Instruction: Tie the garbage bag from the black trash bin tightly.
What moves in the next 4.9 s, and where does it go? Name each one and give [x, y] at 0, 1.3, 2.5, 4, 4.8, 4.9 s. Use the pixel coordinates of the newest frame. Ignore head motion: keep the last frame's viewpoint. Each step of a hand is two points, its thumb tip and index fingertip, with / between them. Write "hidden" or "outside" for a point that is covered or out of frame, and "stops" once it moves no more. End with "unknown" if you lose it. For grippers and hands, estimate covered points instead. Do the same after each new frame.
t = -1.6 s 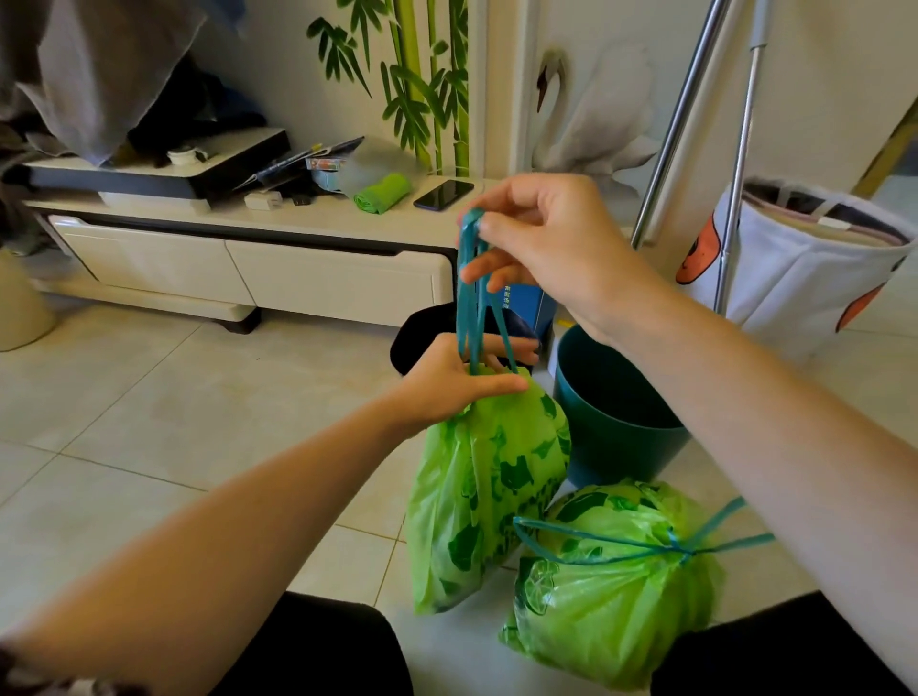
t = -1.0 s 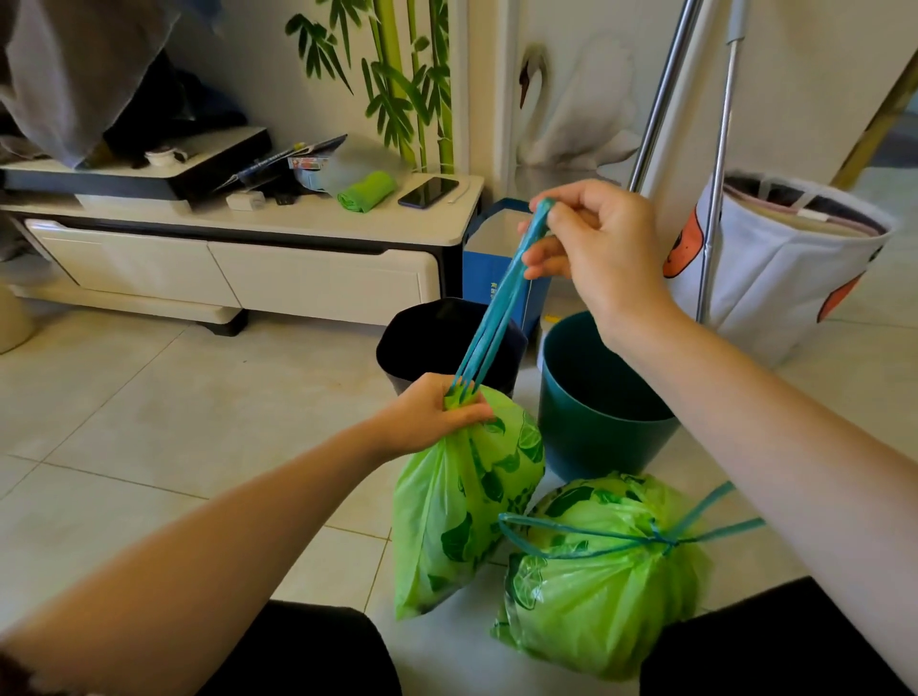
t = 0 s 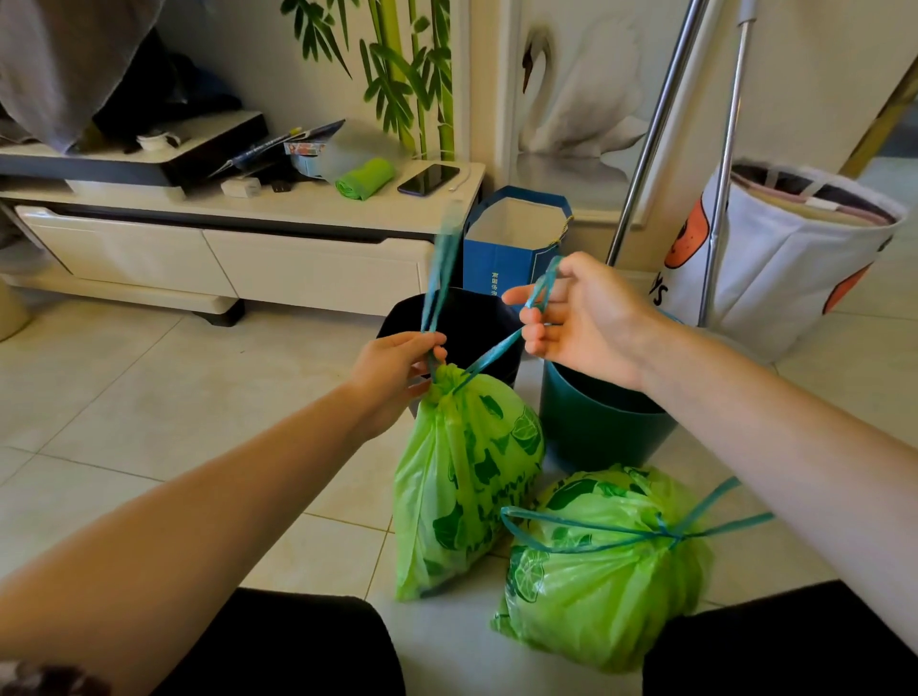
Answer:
slim green garbage bag: [462, 476] [460, 490] [465, 490] [466, 493] stops
left hand: [439, 338]/[449, 344] [464, 358]/[470, 387] [467, 384]/[454, 380] [470, 388]/[466, 393] [401, 334]/[390, 348] [396, 356]/[384, 365]
right hand: [548, 275]/[505, 305] [459, 410]/[463, 386] [469, 395]/[456, 384] [523, 337]/[497, 347] [573, 403]/[583, 407] [596, 423]/[602, 431]

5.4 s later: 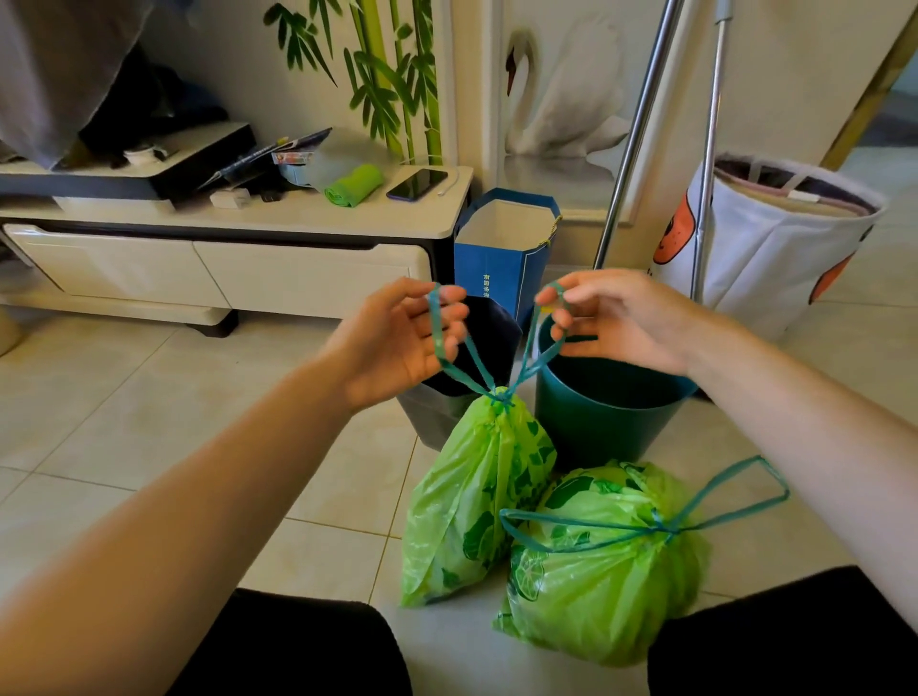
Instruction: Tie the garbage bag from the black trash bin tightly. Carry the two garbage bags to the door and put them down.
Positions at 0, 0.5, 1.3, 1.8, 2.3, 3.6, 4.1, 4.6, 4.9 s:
slim green garbage bag: [473, 495] [486, 499] [493, 499] [493, 498] [485, 485] [591, 198] hidden hidden hidden
round green garbage bag: [602, 565] [602, 565] [602, 565] [616, 572] [605, 567] [666, 419] outside hidden hidden
left hand: [448, 295]/[467, 301] [512, 281]/[547, 332] [534, 309]/[545, 325] [535, 318]/[545, 334] [524, 324]/[534, 340] [629, 244]/[611, 265] unknown
right hand: [562, 298]/[539, 305] [548, 317]/[519, 327] [713, 484]/[700, 458] [612, 438]/[624, 458] [549, 511]/[565, 513] [802, 369]/[797, 351] unknown

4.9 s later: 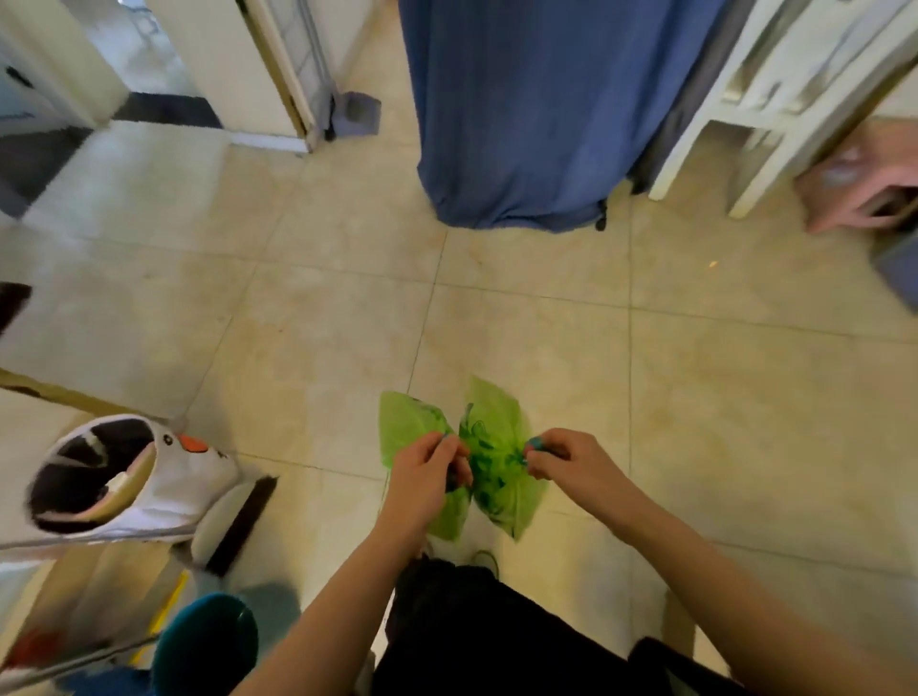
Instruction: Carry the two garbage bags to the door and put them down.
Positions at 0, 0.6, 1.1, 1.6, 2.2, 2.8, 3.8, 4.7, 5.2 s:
slim green garbage bag: [416, 438] [696, 240] outside outside outside outside outside outside outside
round green garbage bag: [501, 456] [718, 348] outside outside outside outside outside outside outside
left hand: [452, 441]/[468, 461] [715, 257]/[720, 275] outside outside outside outside outside outside outside
right hand: [526, 457]/[522, 459] [806, 317]/[795, 326] outside outside outside outside outside outside outside

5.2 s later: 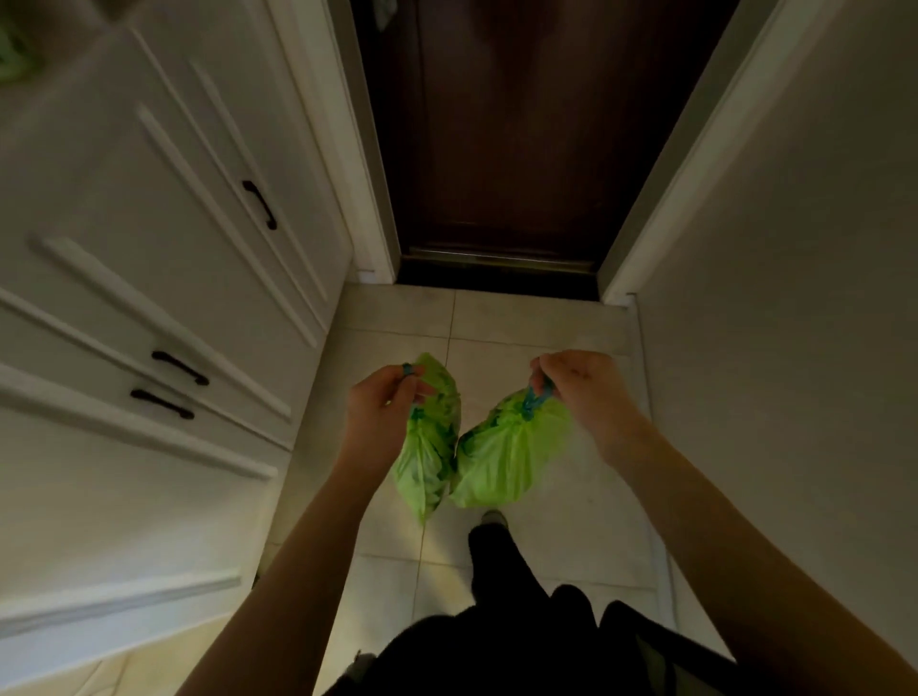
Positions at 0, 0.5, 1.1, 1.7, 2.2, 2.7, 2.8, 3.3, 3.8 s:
slim green garbage bag: [429, 442] [424, 272] [374, 169] [366, 148] [365, 180] [358, 209] stops
round green garbage bag: [509, 449] [492, 268] [424, 165] [408, 134] [404, 165] [399, 202] stops
left hand: [406, 380]/[423, 374] [391, 234]/[401, 228] [372, 164]/[381, 160] [363, 158]/[366, 159] [371, 184]/[366, 189] [371, 208]/[368, 213] [368, 203]/[365, 208] [368, 202]/[361, 203] [366, 211]/[356, 213]
right hand: [542, 359]/[528, 381] [508, 216]/[494, 217] [459, 135]/[451, 133] [422, 121]/[415, 119] [419, 155]/[413, 153] [400, 184]/[397, 184] [393, 180]/[388, 178] [381, 178]/[379, 173] [388, 187]/[386, 189]

